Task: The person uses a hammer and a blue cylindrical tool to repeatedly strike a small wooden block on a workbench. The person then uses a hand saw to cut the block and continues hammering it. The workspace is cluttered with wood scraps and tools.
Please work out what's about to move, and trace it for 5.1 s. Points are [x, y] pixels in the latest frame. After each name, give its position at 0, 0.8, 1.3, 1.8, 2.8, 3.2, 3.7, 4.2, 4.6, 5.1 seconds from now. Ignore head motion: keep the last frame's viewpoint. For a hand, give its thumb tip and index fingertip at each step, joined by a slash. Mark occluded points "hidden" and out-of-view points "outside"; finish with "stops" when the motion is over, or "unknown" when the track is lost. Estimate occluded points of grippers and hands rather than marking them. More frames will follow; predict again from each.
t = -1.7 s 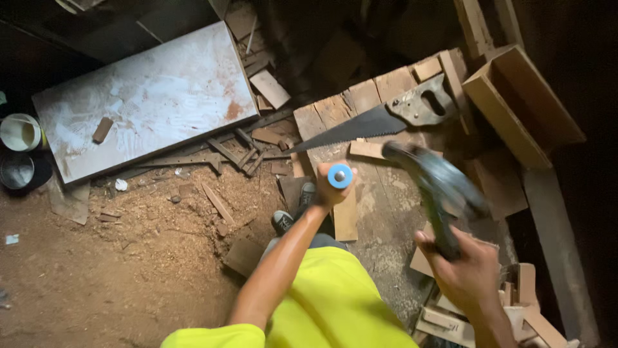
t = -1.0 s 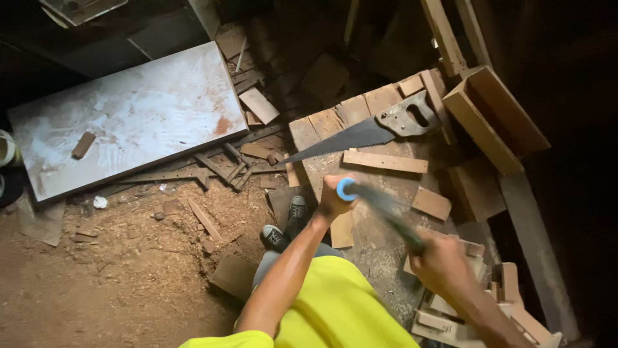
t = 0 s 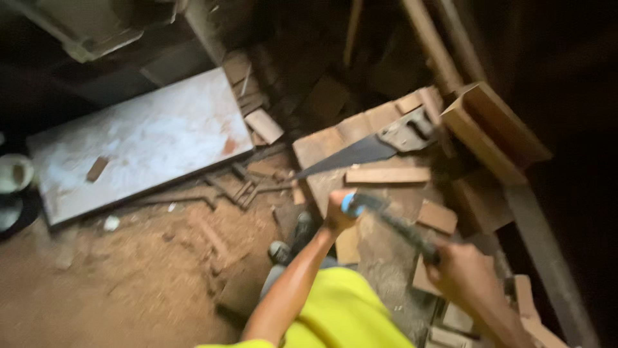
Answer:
claw hammer with black handle: [406, 233] [423, 233] [436, 237] [404, 233] [393, 254] [443, 248] [434, 245] [436, 248] [429, 253] [415, 272]
chisel with blue-capped handle: [351, 205] [350, 202] [348, 205] [353, 202] [354, 195] [364, 197] [376, 202] [379, 201] [379, 203] [394, 232]
left hand: [363, 203]/[358, 203] [372, 207]/[355, 211] [371, 208]/[351, 215] [376, 206]/[357, 210] [377, 198]/[362, 206] [385, 198]/[370, 205] [395, 208]/[387, 207] [395, 207]/[388, 205] [399, 204]/[379, 209] [405, 242]/[405, 235]
right hand: [431, 261]/[431, 259] [423, 259]/[429, 261] [432, 258]/[440, 271] [393, 260]/[400, 268] [390, 250]/[389, 271] [429, 256]/[430, 274] [432, 261]/[433, 270] [436, 270]/[437, 284] [418, 267]/[419, 277] [408, 278]/[418, 279]

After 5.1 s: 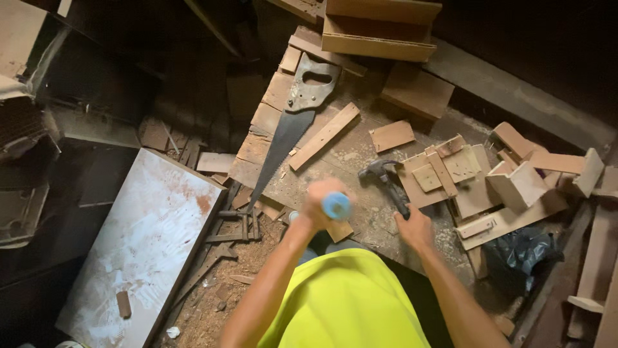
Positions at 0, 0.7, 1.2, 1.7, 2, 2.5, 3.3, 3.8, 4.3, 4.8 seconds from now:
claw hammer with black handle: [399, 203] [375, 205] stops
chisel with blue-capped handle: [333, 205] [357, 215] [343, 217] [329, 215] [330, 209] [324, 197] [320, 164] [329, 186] [316, 176] [308, 164]
small pale rectangular wooden block: [336, 226] [324, 209] [316, 208] [314, 205] [314, 204] [314, 203] [321, 198] stops
left hand: [348, 207]/[344, 200] [329, 225]/[309, 207] [297, 195]/[279, 185] [292, 192]/[275, 183] [290, 194]/[271, 187] [289, 196]/[272, 187] [300, 192]/[277, 184] stops
right hand: [395, 213]/[407, 206] [355, 225]/[358, 221] [340, 222]/[346, 225] [328, 218]/[330, 227] [325, 212]/[337, 213] [317, 199]/[335, 201] [322, 174]/[335, 172] [326, 194]/[333, 189] [317, 176]/[330, 182] [305, 160]/[317, 160]

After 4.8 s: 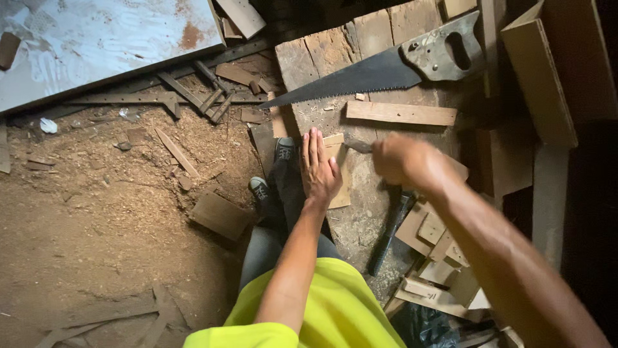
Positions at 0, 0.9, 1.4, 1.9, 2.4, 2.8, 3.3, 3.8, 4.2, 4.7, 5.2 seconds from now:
chisel with blue-capped handle: [382, 154] [362, 189] [374, 173] [364, 186] [371, 181] [376, 169] [390, 165] [367, 187] [374, 178] [374, 164] [379, 157]
right hand: [388, 149]/[393, 158] [358, 182]/[360, 177] [373, 175]/[376, 183] [359, 185]/[365, 190] [369, 182]/[373, 193] [369, 167]/[379, 176] [376, 154]/[379, 167] [360, 181]/[365, 193] [362, 171]/[368, 179] [363, 164]/[368, 167] [353, 156]/[352, 127]

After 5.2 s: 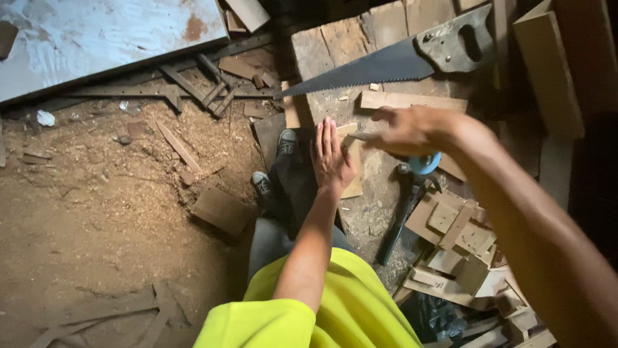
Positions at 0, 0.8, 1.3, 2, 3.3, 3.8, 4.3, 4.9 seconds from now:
claw hammer with black handle: [402, 215] [402, 215] [402, 215] [402, 215] [402, 215] [396, 232] [466, 278] [473, 294]
chisel with blue-capped handle: [394, 146] [365, 180] [376, 173] [375, 158] [391, 156] [390, 183] [387, 182] [377, 171]
small pale rectangular wooden block: [352, 161] [345, 161] [346, 164] [349, 164] [344, 197] stops
left hand: [345, 147]/[329, 123] [349, 149]/[326, 123] [341, 149]/[323, 125] [342, 148]/[327, 125] [405, 184]/[412, 157] [415, 194]/[387, 190] [408, 189]/[390, 187] [395, 179]/[383, 173]
right hand: [368, 145]/[365, 117] [358, 211]/[356, 178] [388, 200]/[376, 174] [388, 178]/[386, 171] [390, 159]/[403, 126] [378, 235]/[393, 230] [433, 261]/[428, 260] [433, 269]/[432, 268]

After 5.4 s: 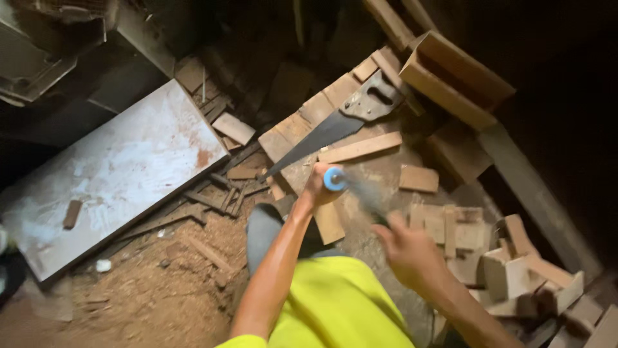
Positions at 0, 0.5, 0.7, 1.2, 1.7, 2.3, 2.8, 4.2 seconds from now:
claw hammer with black handle: [379, 215] [378, 215] [388, 203] [402, 207] [370, 235] [370, 232] [371, 231] [418, 191]
chisel with blue-capped handle: [334, 180] [340, 178] [334, 181] [333, 176] [334, 172] [336, 174] [343, 177] [346, 173]
left hand: [349, 179]/[340, 183] [351, 183]/[341, 183] [349, 180]/[339, 181] [353, 177]/[336, 184] [351, 168]/[340, 178] [356, 173]/[343, 182] [363, 177]/[351, 184] [362, 173]/[348, 179]
right hand: [376, 227]/[383, 224] [378, 225]/[386, 234] [393, 215]/[399, 234] [408, 223]/[410, 246] [364, 229]/[369, 247] [365, 227]/[369, 244] [366, 228]/[368, 245] [416, 199]/[414, 214]

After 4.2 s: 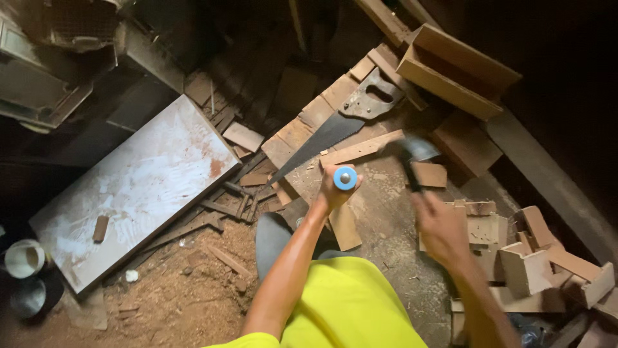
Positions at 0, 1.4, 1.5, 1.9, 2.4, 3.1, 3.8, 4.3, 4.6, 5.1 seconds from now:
claw hammer with black handle: [418, 191] [392, 214] [403, 213] [394, 215] [393, 218] [410, 221] [389, 211] [386, 247] [374, 248] [376, 250]
chisel with blue-capped handle: [345, 179] [345, 182] [347, 181] [346, 184] [345, 184] [349, 183] [343, 184] [350, 179] [341, 183] [319, 170]
left hand: [361, 177]/[347, 184] [359, 185]/[355, 183] [362, 182]/[353, 183] [360, 186]/[353, 185] [358, 187]/[350, 185] [362, 187]/[355, 186] [361, 187]/[360, 179] [364, 181]/[351, 186] [358, 184]/[342, 190] [337, 166]/[330, 180]
right hand: [416, 200]/[417, 215] [395, 229]/[407, 237] [409, 231]/[412, 238] [398, 228]/[404, 240] [398, 233]/[407, 240] [397, 229]/[399, 237] [395, 224]/[404, 241] [382, 248]/[390, 266] [368, 244]/[378, 267] [371, 242]/[380, 265]

